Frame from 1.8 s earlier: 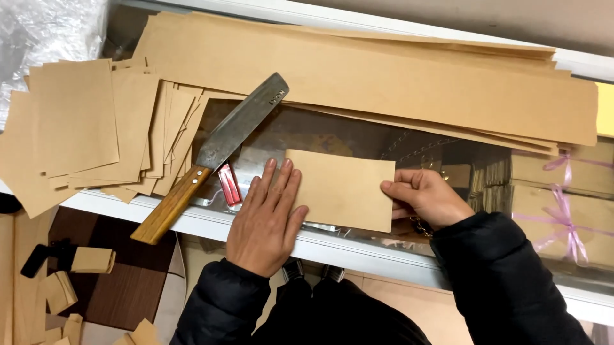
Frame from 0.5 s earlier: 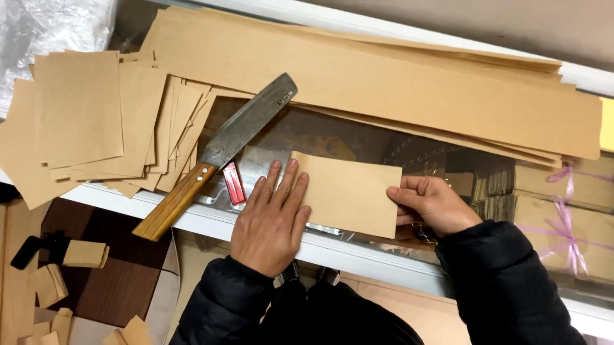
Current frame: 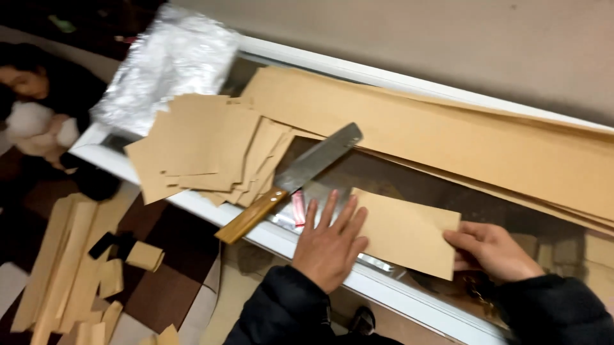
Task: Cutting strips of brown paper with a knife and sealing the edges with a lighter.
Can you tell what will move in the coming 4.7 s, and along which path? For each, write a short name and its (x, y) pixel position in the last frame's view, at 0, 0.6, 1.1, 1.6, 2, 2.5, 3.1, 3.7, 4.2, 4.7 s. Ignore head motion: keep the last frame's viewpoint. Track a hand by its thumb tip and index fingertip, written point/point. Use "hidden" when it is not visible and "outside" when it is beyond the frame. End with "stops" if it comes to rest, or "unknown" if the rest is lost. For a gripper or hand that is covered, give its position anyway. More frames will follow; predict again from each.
red lighter: (298, 208) (298, 208) (298, 208) (298, 208) (321, 203) (355, 197) (369, 183) (362, 213) (351, 245) (364, 202)
small folded brown paper: (403, 233) (424, 237) (417, 230) (414, 232) stops
left hand: (367, 241)/(364, 208) (389, 246)/(383, 204) (388, 248)/(381, 204) (311, 224)/(298, 208) (328, 222)/(319, 194) (358, 207)/(354, 191) (367, 190)/(366, 182) (359, 225)/(360, 215) (346, 255)/(348, 246) (364, 212)/(359, 202)
right hand: (444, 234)/(443, 243) (470, 237)/(476, 251) (391, 229)/(389, 210) (382, 236)/(388, 206) (379, 241)/(380, 209) (367, 246)/(369, 221) (367, 246)/(368, 224) (375, 241)/(375, 222) (374, 250)/(375, 222) (373, 252)/(374, 221)

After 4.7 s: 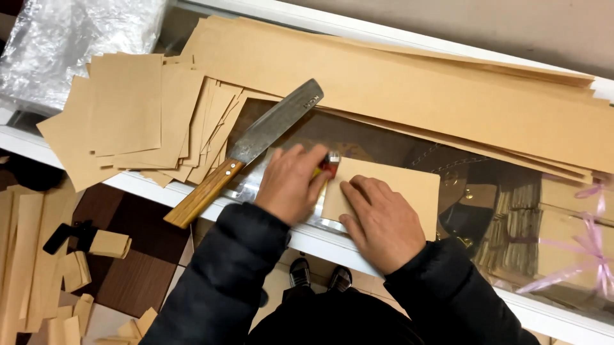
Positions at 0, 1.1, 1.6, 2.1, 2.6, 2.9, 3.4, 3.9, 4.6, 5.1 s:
wooden-handled knife: (248, 149) (248, 149) (248, 149) (248, 149) (248, 149) (248, 149) (248, 149) (241, 154) (178, 202) (179, 221)
red lighter: (330, 166) (288, 187) (283, 195) stops
small folded brown paper: (382, 196) (374, 196) (371, 190) (374, 200) (333, 288) (302, 313) (254, 282) (352, 215) (361, 189) (351, 188)
left hand: (330, 177)/(325, 167) (289, 197)/(279, 163) (278, 215)/(263, 175) (291, 261)/(276, 222) (286, 301)/(289, 297) (263, 325)/(269, 313) (185, 269)/(193, 275) (241, 182)/(221, 148) (171, 233)/(156, 213) (172, 251)/(157, 228)
right hand: (343, 217)/(342, 185) (383, 196)/(399, 154) (371, 197)/(405, 163) (398, 206)/(405, 194) (357, 291)/(369, 259) (318, 298)/(354, 299) (282, 276)/(307, 282) (362, 229)/(352, 232) (375, 198)/(363, 206) (364, 198)/(350, 202)

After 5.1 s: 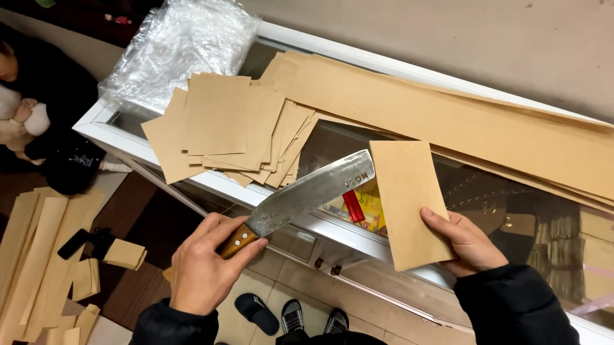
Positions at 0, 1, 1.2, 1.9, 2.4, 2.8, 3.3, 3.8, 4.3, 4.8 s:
wooden-handled knife: (271, 215) (261, 225) (271, 224) (289, 221) (284, 227) (264, 235) (284, 230) (254, 237) (292, 232) (290, 229)
small folded brown paper: (411, 204) (394, 209) (372, 217) (355, 233) (367, 232) (385, 227) (352, 240) (370, 232) (359, 234) (360, 234)
left hand: (264, 241)/(249, 220) (256, 251)/(243, 228) (269, 248)/(252, 225) (286, 242)/(266, 217) (278, 253)/(259, 225) (259, 265)/(241, 232) (281, 251)/(260, 223) (246, 265)/(224, 233) (292, 252)/(270, 222) (284, 252)/(263, 223)
right hand: (425, 212)/(407, 217) (409, 218)/(395, 225) (387, 227)/(380, 232) (370, 242)/(367, 248) (384, 239)/(379, 245) (402, 235)/(398, 245) (369, 246)/(366, 253) (388, 238)/(380, 243) (377, 241)/(374, 250) (380, 242)/(372, 248)

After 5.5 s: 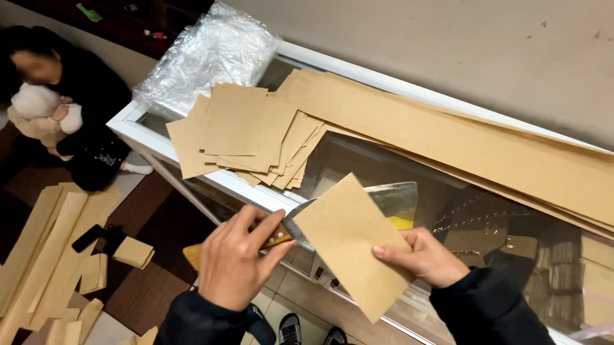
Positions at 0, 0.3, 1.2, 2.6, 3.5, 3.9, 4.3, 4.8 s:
wooden-handled knife: (299, 223) (303, 213) (311, 187) (317, 179) (261, 128) (265, 130) (265, 138) (265, 138)
small folded brown paper: (357, 246) (360, 251) (397, 211) (238, 122) stops
long brown paper strip: (470, 144) (470, 144) (470, 144) (470, 144) (430, 129) (454, 140) (383, 193) (329, 202)
left hand: (292, 243)/(279, 211) (297, 234)/(285, 205) (306, 206)/(292, 186) (302, 208)/(288, 173) (259, 164)/(246, 145) (271, 161)/(251, 140) (310, 173)/(280, 149) (247, 172)/(257, 174)
right hand: (376, 253)/(368, 259) (378, 255)/(368, 260) (409, 217)/(390, 229) (381, 136)/(373, 130) (394, 138)/(396, 141) (421, 134)/(419, 125) (313, 215)/(308, 189) (519, 225)/(563, 228)

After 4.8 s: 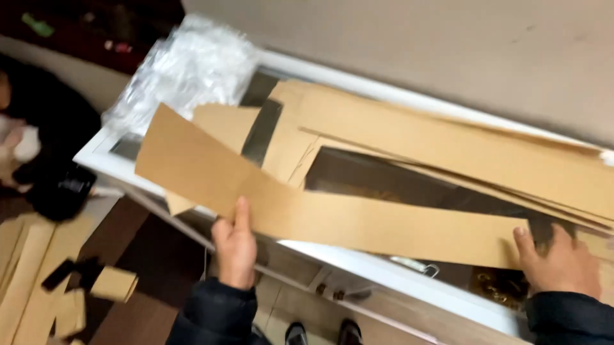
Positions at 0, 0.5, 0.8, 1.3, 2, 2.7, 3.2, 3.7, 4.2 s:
long brown paper strip: (326, 218) (325, 217) (354, 226) (367, 225) (403, 246) (420, 233) (413, 232) (409, 239) (413, 243)
left hand: (241, 201)/(250, 200) (292, 198)/(298, 204) (378, 218)/(369, 241) (416, 219)/(415, 210) (413, 274)/(430, 235) (401, 258)/(425, 207) (403, 267)/(451, 219) (436, 268)/(468, 224) (505, 300)/(461, 225)
right hand: (519, 228)/(557, 227) (498, 248)/(528, 248) (511, 259)/(533, 229) (511, 263)/(525, 241) (518, 272)/(525, 252) (528, 260)/(540, 235) (527, 250)/(528, 250) (527, 271)/(515, 270) (523, 271)/(517, 275)

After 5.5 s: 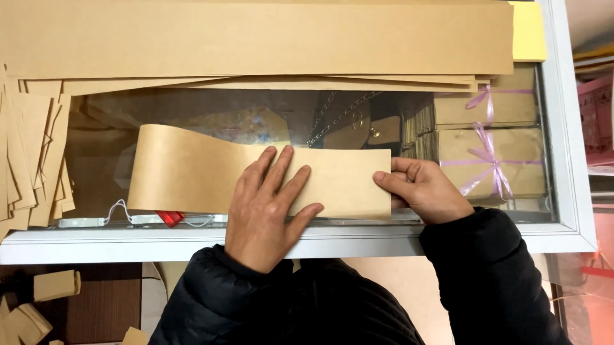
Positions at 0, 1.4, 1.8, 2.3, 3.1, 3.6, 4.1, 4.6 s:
red lighter: (170, 217) (170, 217) (170, 217) (170, 217) (170, 217) (144, 174) (191, 169) (191, 125)
long brown paper strip: (261, 177) (343, 173) (347, 172) (310, 177) (321, 178) (329, 178) stops
left hand: (322, 203)/(307, 170) (237, 204)/(229, 164) (234, 209)/(231, 167) (235, 214)/(227, 171) (176, 196)/(132, 171) (168, 175)/(156, 157) (196, 180)/(196, 159) (197, 135)/(195, 113)
right hand: (375, 175)/(372, 183) (449, 164)/(472, 176) (450, 163)/(477, 169) (339, 154)/(340, 123) (227, 182)/(228, 152) (226, 193)/(226, 160) (224, 196)/(224, 165) (226, 196)/(224, 166)

